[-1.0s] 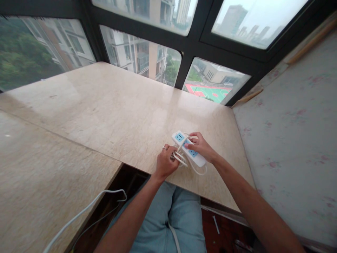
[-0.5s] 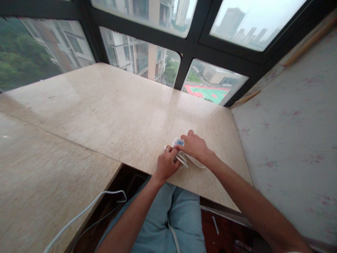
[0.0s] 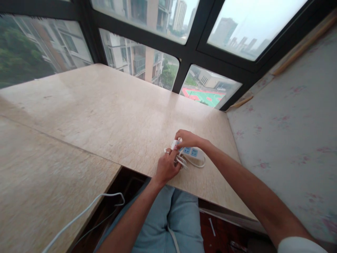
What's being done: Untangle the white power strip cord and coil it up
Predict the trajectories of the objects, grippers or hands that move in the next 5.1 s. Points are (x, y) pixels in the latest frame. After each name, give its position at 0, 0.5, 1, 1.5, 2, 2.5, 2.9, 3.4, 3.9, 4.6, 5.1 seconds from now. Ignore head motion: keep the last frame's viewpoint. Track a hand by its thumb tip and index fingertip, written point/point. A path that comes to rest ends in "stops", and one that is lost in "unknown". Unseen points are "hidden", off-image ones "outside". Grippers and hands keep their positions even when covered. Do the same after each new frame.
white power strip with cord: (187, 150) (181, 145) (215, 123) (220, 141) (224, 146) (214, 146) (193, 151) (167, 137) (148, 128) stops
left hand: (180, 160)/(179, 153) (179, 162)/(180, 156) (170, 154)/(166, 143) (149, 137)/(142, 135) (147, 137)/(141, 136) (156, 154)/(155, 148) (174, 161)/(172, 150) (153, 143)/(154, 132) (142, 142)/(138, 132) (190, 161)/(195, 160) (193, 164)/(197, 165)
right hand: (176, 148)/(176, 143) (170, 140)/(174, 137) (227, 111)/(228, 114) (230, 136)/(233, 139) (234, 144)/(237, 145) (226, 150)/(228, 151) (192, 162)/(194, 155) (165, 150)/(164, 144) (146, 146)/(141, 142) (218, 158)/(214, 156) (223, 161)/(219, 159)

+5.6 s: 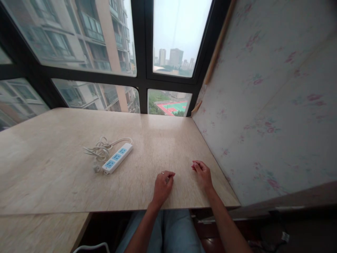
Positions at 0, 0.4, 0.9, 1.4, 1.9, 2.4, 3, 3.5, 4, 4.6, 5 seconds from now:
white power strip with cord: (117, 158) (117, 158) (117, 158) (117, 158) (117, 158) (124, 150) (138, 150) (176, 175) (153, 184) (130, 175) (123, 169)
left hand: (170, 178)/(174, 176) (170, 175)/(174, 174) (168, 175)/(173, 173) (168, 175)/(173, 173) (167, 177)/(173, 176) (125, 154)/(124, 147) (140, 157)/(137, 147) (177, 185)/(179, 169) (151, 190)/(159, 176) (129, 181)/(140, 170) (125, 173)/(131, 162)
right hand: (195, 163)/(193, 162) (194, 163)/(193, 163) (195, 163)/(193, 162) (197, 162)/(195, 161) (197, 163)/(195, 161) (195, 165)/(193, 163) (194, 164)/(193, 163) (195, 163)/(193, 163) (195, 163)/(193, 162) (173, 156)/(172, 151) (179, 159)/(184, 154)

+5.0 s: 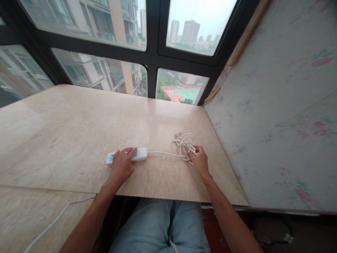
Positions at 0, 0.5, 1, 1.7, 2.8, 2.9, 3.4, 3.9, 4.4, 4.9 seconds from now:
left hand: (131, 159)/(137, 149) (154, 159)/(156, 149) (185, 152)/(183, 151) (178, 152)/(175, 151) (175, 154)/(174, 155) (172, 153)/(171, 154) (163, 158)/(165, 157) (163, 153)/(163, 152) (174, 152)/(173, 154) (168, 153)/(168, 154)
right hand: (188, 151)/(193, 146) (195, 163)/(195, 159) (191, 150)/(191, 149) (192, 160)/(194, 147) (186, 155)/(185, 152) (189, 154)/(189, 152) (181, 152)/(190, 143) (180, 151)/(191, 139) (180, 152)/(189, 142) (181, 152)/(186, 147)

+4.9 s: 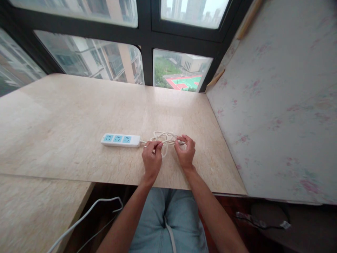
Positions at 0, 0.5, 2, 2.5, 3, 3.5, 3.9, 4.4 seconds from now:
white power strip with cord: (121, 140) (122, 138) (127, 139) (127, 139) (128, 139) (129, 139) stops
left hand: (161, 143)/(162, 144) (162, 143)/(163, 144) (166, 144)/(166, 144) (171, 143)/(166, 149) (169, 145)/(169, 149) (167, 147)/(167, 149) (161, 145)/(157, 151) (162, 148)/(164, 147)
right hand: (177, 142)/(182, 136) (179, 142)/(184, 134) (175, 141)/(175, 141) (178, 141)/(175, 141) (179, 141)/(177, 144) (177, 142)/(177, 147) (174, 143)/(174, 147) (174, 145)/(174, 148)

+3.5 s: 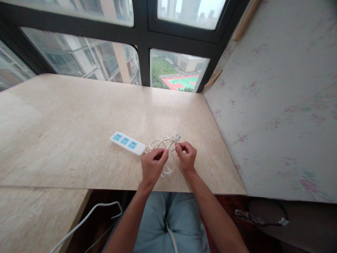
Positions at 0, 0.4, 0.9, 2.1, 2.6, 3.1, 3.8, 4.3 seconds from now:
white power strip with cord: (127, 143) (130, 141) (130, 143) (135, 145) (135, 146) (135, 145) (133, 144) (135, 146)
left hand: (168, 150)/(168, 152) (161, 149)/(157, 155) (162, 151)/(164, 150) (164, 161)/(162, 168) (163, 162)/(162, 170) (161, 155)/(164, 153) (155, 155)/(152, 156) (179, 157)/(179, 157)
right hand: (177, 144)/(177, 150) (174, 145)/(175, 149) (174, 147)/(174, 150) (172, 150)/(173, 153) (177, 147)/(177, 150) (177, 143)/(176, 147) (180, 141)/(178, 141) (180, 143)/(176, 145)

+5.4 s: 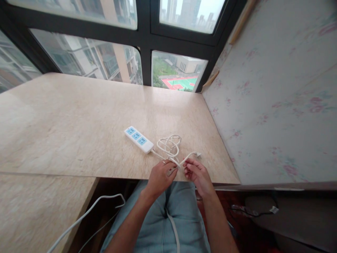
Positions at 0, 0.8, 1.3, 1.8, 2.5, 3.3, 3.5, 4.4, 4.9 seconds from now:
left hand: (176, 169)/(178, 168) (168, 168)/(169, 167) (180, 162)/(172, 168) (175, 164)/(177, 164) (159, 169)/(161, 175) (159, 169)/(161, 170) (159, 167)/(162, 168) (169, 165)/(164, 156) (170, 153)/(170, 150)
right hand: (187, 164)/(185, 160) (185, 161)/(183, 161) (184, 160)/(183, 161) (186, 158)/(183, 159) (187, 158)/(185, 158) (180, 163)/(178, 164) (180, 164)/(179, 160) (171, 154)/(170, 154) (176, 149)/(176, 148)

